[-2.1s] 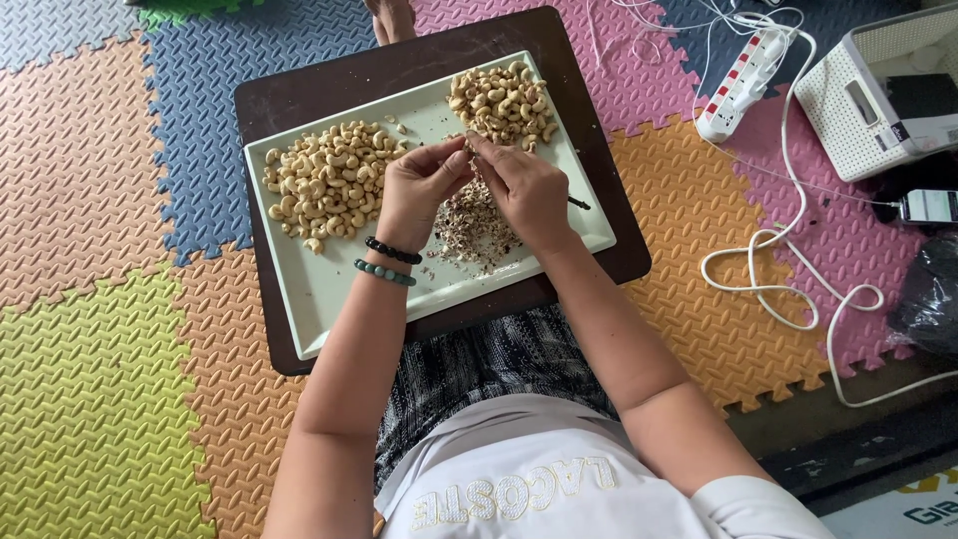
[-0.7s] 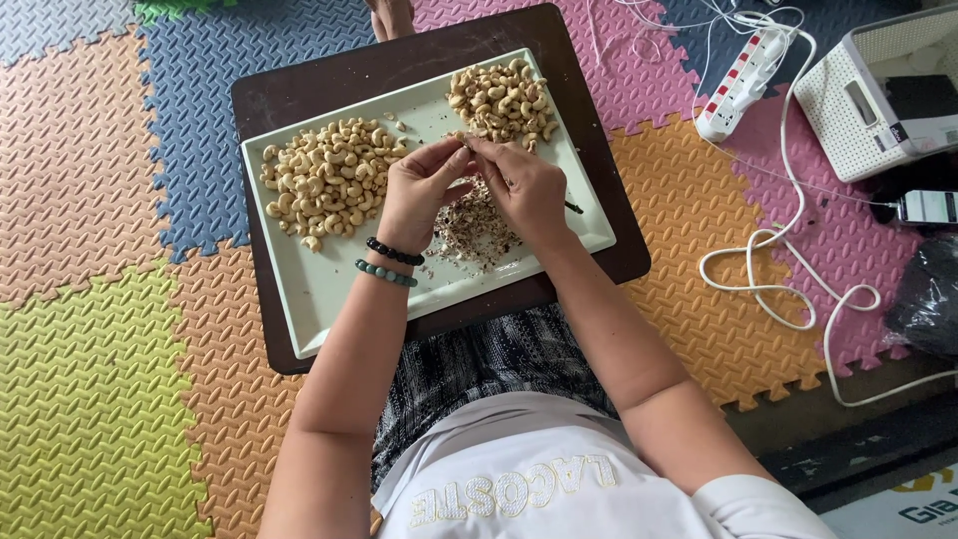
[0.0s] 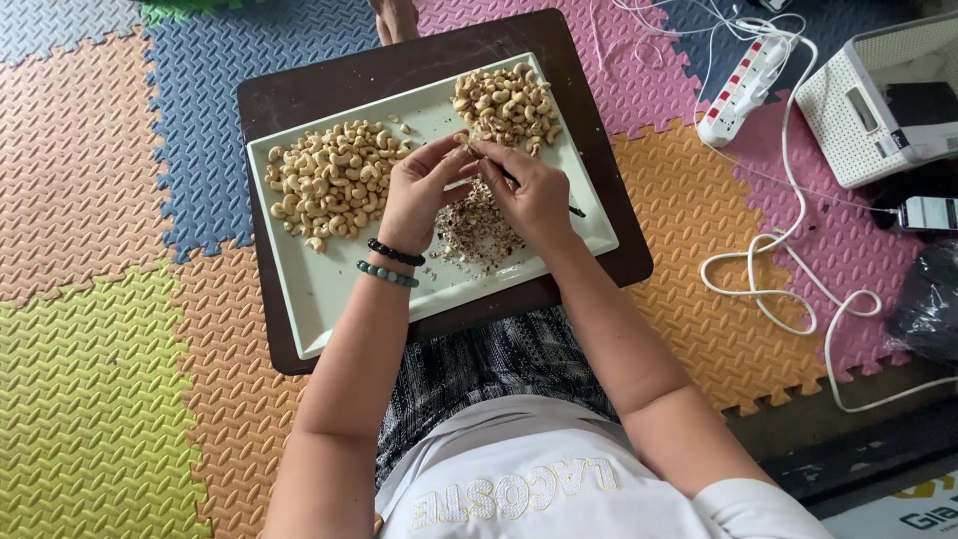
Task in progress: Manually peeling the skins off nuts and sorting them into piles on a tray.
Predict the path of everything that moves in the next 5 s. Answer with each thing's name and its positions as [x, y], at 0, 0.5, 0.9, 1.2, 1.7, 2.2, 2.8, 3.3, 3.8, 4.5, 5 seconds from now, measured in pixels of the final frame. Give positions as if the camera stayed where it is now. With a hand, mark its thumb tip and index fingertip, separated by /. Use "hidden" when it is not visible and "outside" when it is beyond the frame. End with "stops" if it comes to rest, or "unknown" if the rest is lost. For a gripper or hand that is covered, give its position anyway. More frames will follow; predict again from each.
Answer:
thin black peeling knife: [528, 186] [532, 186] [534, 186] [532, 186] [531, 187] [551, 181] [558, 179] [537, 183] stops
left hand: [461, 151]/[461, 138] [464, 157]/[466, 147] [465, 161]/[469, 151] [461, 158]/[467, 148] [459, 153]/[462, 146] [427, 139]/[429, 139] [457, 141]/[457, 138] [478, 152]/[467, 136] [480, 151]/[470, 132] [482, 154]/[474, 145] [475, 151]/[473, 140]
right hand: [483, 161]/[476, 145] [490, 153]/[482, 139] [486, 162]/[473, 151] [492, 156]/[481, 143] [482, 165]/[473, 150] [519, 142]/[506, 120] [523, 138]/[519, 123] [490, 157]/[488, 140] [486, 157]/[480, 142] [486, 152]/[483, 144] [496, 151]/[492, 139]

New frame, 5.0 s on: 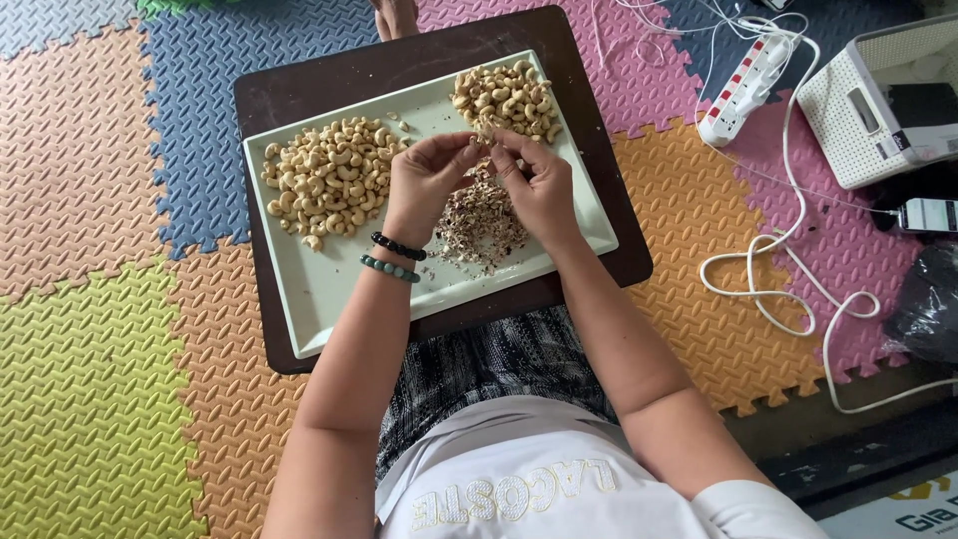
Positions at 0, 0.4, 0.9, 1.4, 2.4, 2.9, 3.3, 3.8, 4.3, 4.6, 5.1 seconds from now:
thin black peeling knife: [533, 180] [532, 183] [535, 179] [531, 180] [561, 161] [553, 168] [531, 179] stops
left hand: [474, 149]/[472, 139] [477, 154]/[472, 149] [465, 143]/[464, 138] [470, 148]/[468, 138] [472, 129]/[490, 106] [477, 129]/[475, 120] [472, 153]/[473, 126] [464, 140]/[459, 134] [462, 137]/[468, 123] [471, 143]/[473, 125] [476, 151]/[473, 120]
right hand: [495, 151]/[491, 138] [490, 155]/[485, 143] [496, 151]/[489, 134] [488, 151]/[484, 139] [530, 133]/[534, 108] [518, 133]/[514, 116] [490, 151]/[486, 133] [489, 149]/[486, 127] [481, 156]/[478, 139] [488, 146]/[483, 126] [489, 154]/[486, 134]

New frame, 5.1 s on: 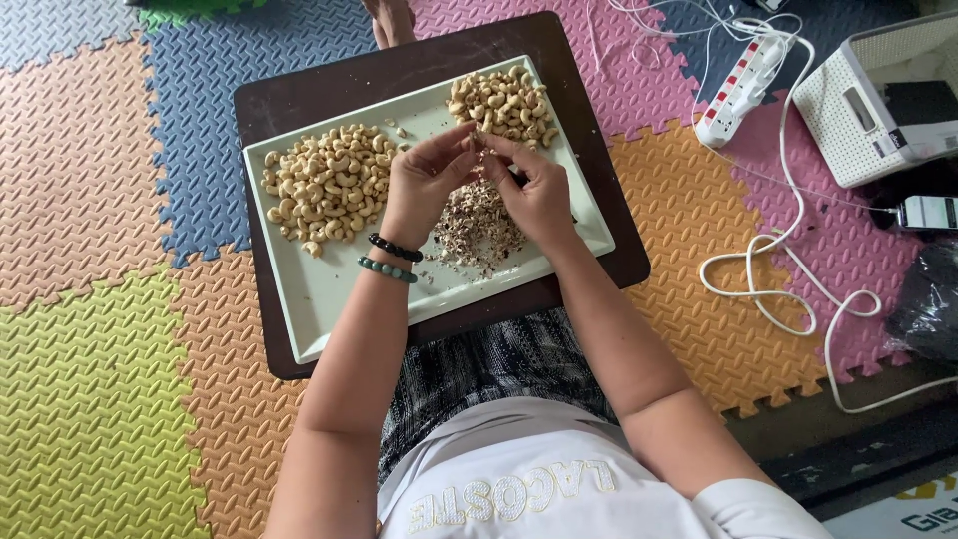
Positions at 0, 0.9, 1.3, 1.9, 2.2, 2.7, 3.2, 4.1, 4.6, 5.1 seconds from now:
left hand: [472, 155]/[468, 124] [466, 152]/[466, 131] [467, 153]/[465, 129] [466, 152]/[467, 135] [466, 150]/[469, 144] [466, 149]/[469, 123] [467, 150]/[461, 121] [468, 157]/[467, 129] [465, 160]/[468, 139] [463, 160]/[467, 149]

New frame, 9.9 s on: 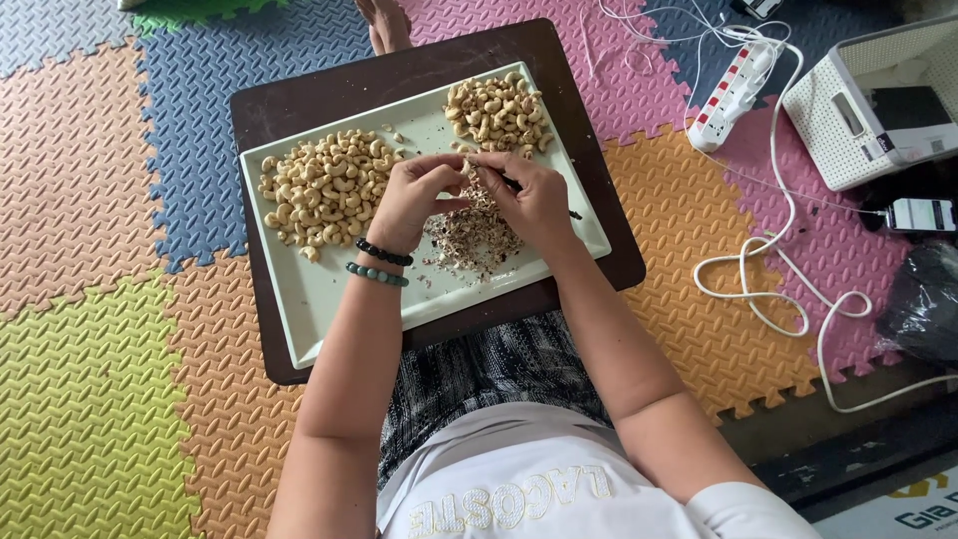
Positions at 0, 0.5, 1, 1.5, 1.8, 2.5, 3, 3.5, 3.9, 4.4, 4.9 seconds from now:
left hand: [459, 174]/[467, 160] [457, 176]/[466, 161] [459, 178]/[467, 159] [457, 156]/[456, 150] [459, 160]/[458, 153] [464, 160]/[463, 153] [457, 154]/[459, 152] [456, 160]/[461, 151] [457, 162]/[463, 153] [402, 146]/[409, 140] [451, 161]/[471, 143]
right hand: [479, 167]/[474, 154] [476, 172]/[470, 158] [480, 169]/[472, 158] [478, 167]/[474, 151] [480, 169]/[474, 160] [486, 160]/[479, 151] [481, 165]/[475, 150] [482, 172]/[474, 161] [480, 176]/[473, 162] [505, 158]/[498, 145] [508, 147]/[505, 135]

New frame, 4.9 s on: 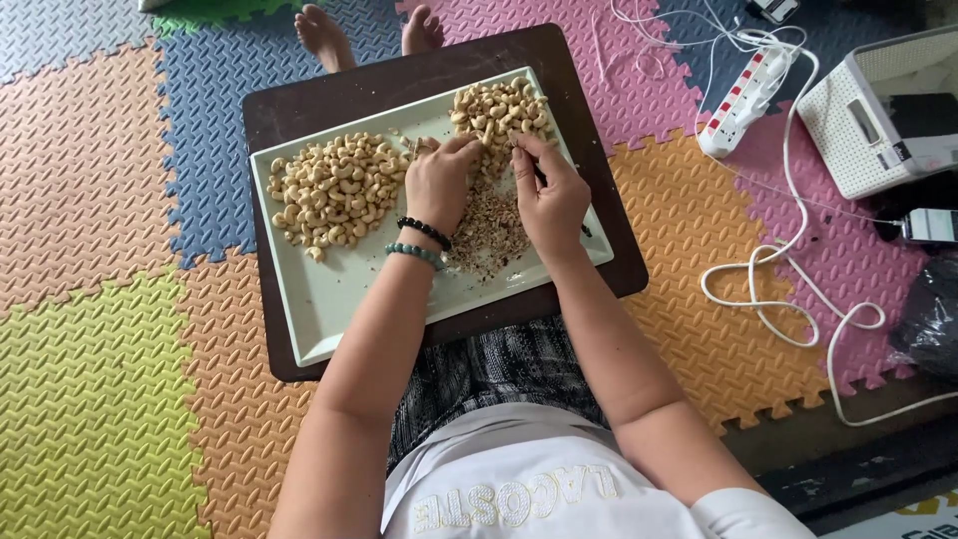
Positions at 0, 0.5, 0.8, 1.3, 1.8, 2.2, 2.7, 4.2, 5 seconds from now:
left hand: [462, 161]/[482, 144] [463, 152]/[468, 140] [471, 164]/[472, 141] [468, 168]/[470, 148] [467, 162]/[470, 144] [471, 165]/[470, 142] [471, 166]/[470, 146] [442, 140]/[448, 149] [466, 160]/[472, 151]
right hand: [518, 148]/[515, 135] [494, 164]/[487, 147] [492, 169]/[488, 154] [489, 173]/[480, 158] [485, 167]/[481, 152] [494, 164]/[487, 151] [489, 169]/[479, 154] [510, 157]/[501, 141] [525, 146]/[523, 129]

